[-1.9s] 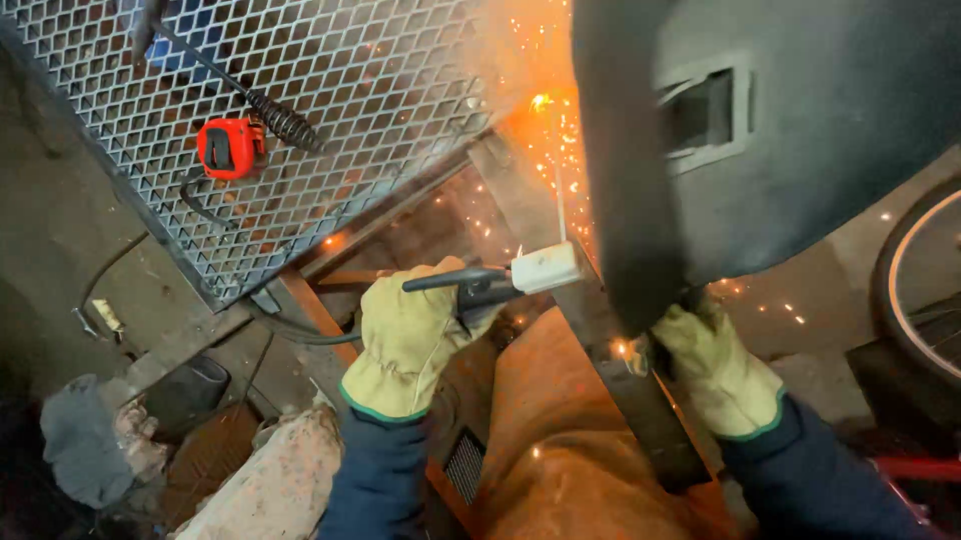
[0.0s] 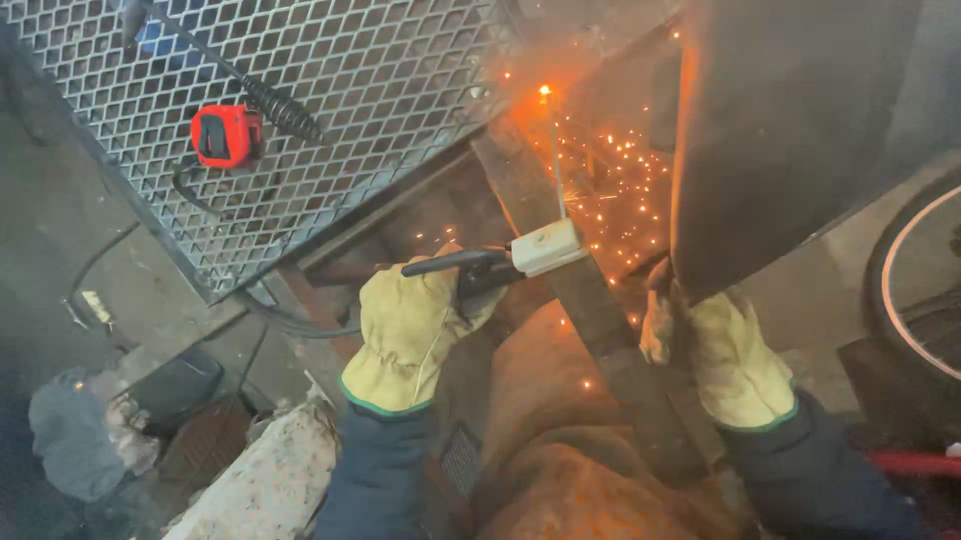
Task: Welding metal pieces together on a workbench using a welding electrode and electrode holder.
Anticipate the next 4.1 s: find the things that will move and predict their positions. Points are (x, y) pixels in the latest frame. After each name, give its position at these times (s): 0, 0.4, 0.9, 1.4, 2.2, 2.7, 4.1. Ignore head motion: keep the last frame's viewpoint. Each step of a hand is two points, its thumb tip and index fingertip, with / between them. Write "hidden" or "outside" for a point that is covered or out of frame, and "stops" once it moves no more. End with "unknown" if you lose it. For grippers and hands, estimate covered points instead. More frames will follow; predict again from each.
black and white electrode holder with welding rod: (503, 261) (501, 259) (472, 265) (511, 258) (504, 252) (482, 259) (496, 255)
black handheld welding shield: (788, 135) (748, 128) (656, 144) (723, 130) (733, 126) (662, 143) (684, 139)
left hand: (492, 275)/(482, 255) (489, 272)/(482, 255) (454, 318)/(454, 281) (464, 292)/(457, 282) (489, 273)/(479, 250) (486, 278)/(467, 254) (490, 276)/(483, 258)
right hand: (715, 289)/(678, 308) (675, 301)/(649, 315) (643, 342)/(635, 318) (658, 328)/(646, 320) (660, 306)/(645, 326) (635, 333)/(626, 330) (643, 332)/(635, 348)

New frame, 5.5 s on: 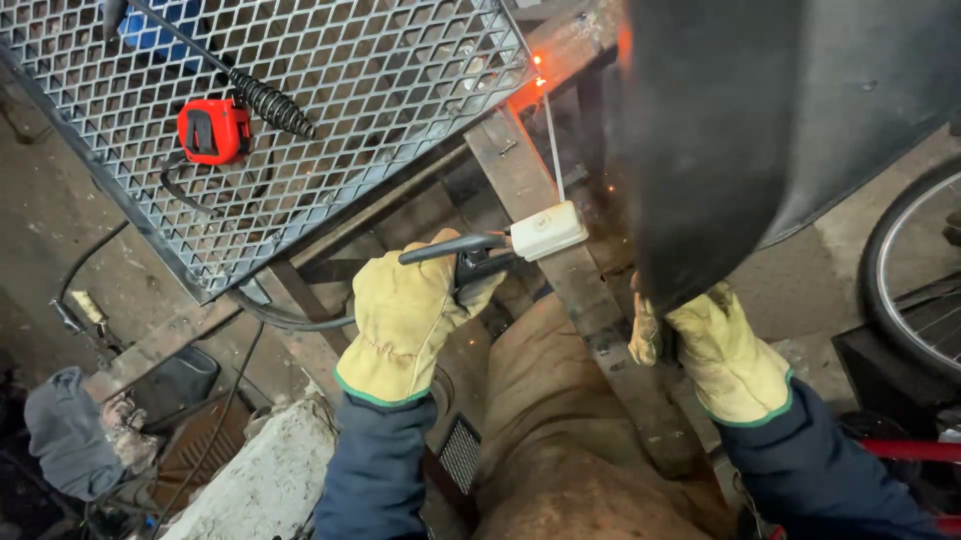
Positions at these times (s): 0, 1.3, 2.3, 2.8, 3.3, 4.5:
black and white electrode holder with welding rod: (502, 247) (508, 243) (500, 249) (516, 264) (491, 283) (186, 363)
black handheld welding shield: (758, 120) (811, 131) (690, 141) (848, 146) (741, 102) (704, 117)
left hand: (494, 267)/(479, 246) (498, 258)/(481, 234) (506, 257)/(465, 258) (494, 280)/(468, 240) (460, 300)/(442, 287) (183, 336)/(201, 307)
right hand: (679, 292)/(646, 299) (696, 272)/(662, 282) (654, 323)/(642, 340) (663, 304)/(655, 328) (660, 281)/(653, 291) (668, 233)/(665, 261)

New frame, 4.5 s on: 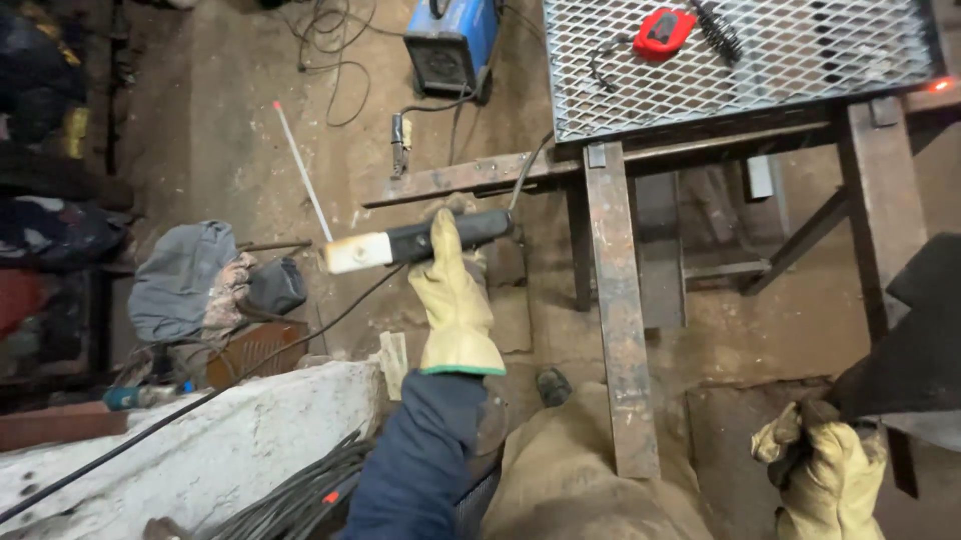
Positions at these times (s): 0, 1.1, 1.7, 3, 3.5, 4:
black and white electrode holder with welding rod: (420, 241) (428, 205) (430, 215) (501, 170) (476, 162) (476, 106)
black handheld welding shield: (913, 337) (909, 281) (877, 203) outside (822, 443) (774, 298)
left hand: (445, 222)/(455, 214) (429, 177)/(465, 176) (428, 184)/(468, 184) (517, 133)/(542, 154) (494, 127)/(515, 150) (496, 86)/(512, 98)
right hand: (820, 412)/(800, 434) (743, 371)/(729, 386) (721, 339)/(710, 350) (750, 420)/(727, 426) (668, 455)/(647, 453) (622, 382)/(599, 379)

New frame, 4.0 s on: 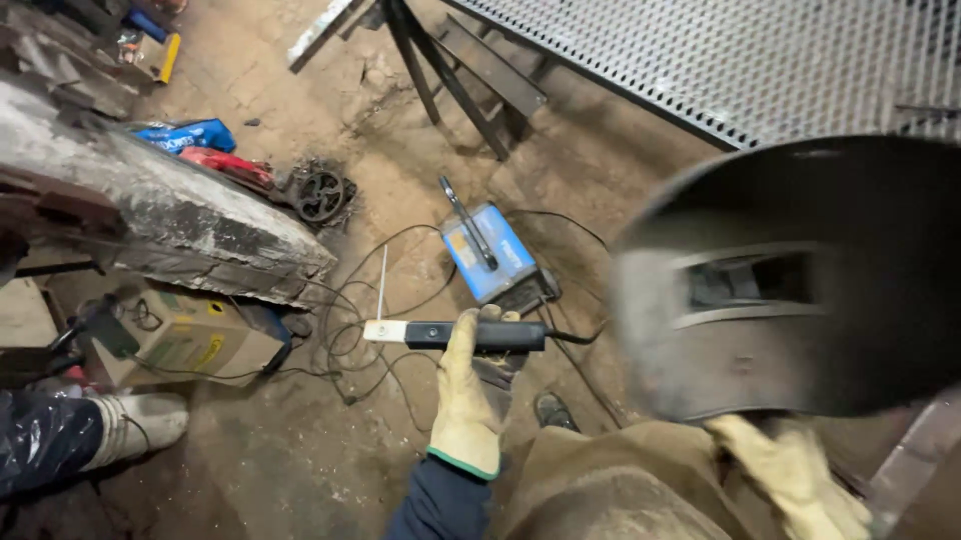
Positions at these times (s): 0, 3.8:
black and white electrode holder with welding rod: (455, 334) (400, 47)
black handheld welding shield: (781, 282) (689, 149)
left hand: (463, 323)/(478, 318) (382, 154)/(396, 165)
right hand: (744, 444)/(724, 455) (653, 227)/(655, 226)

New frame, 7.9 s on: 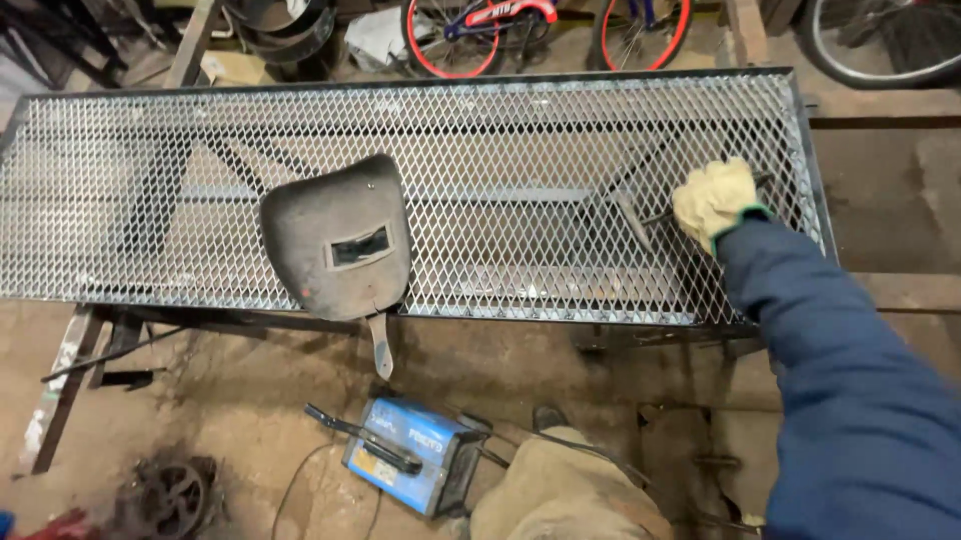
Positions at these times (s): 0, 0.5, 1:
chipping hammer with spring handle: (683, 210) (657, 118) (642, 386)
right hand: (685, 208)/(687, 208) (666, 139)/(668, 127) (630, 397)/(633, 388)

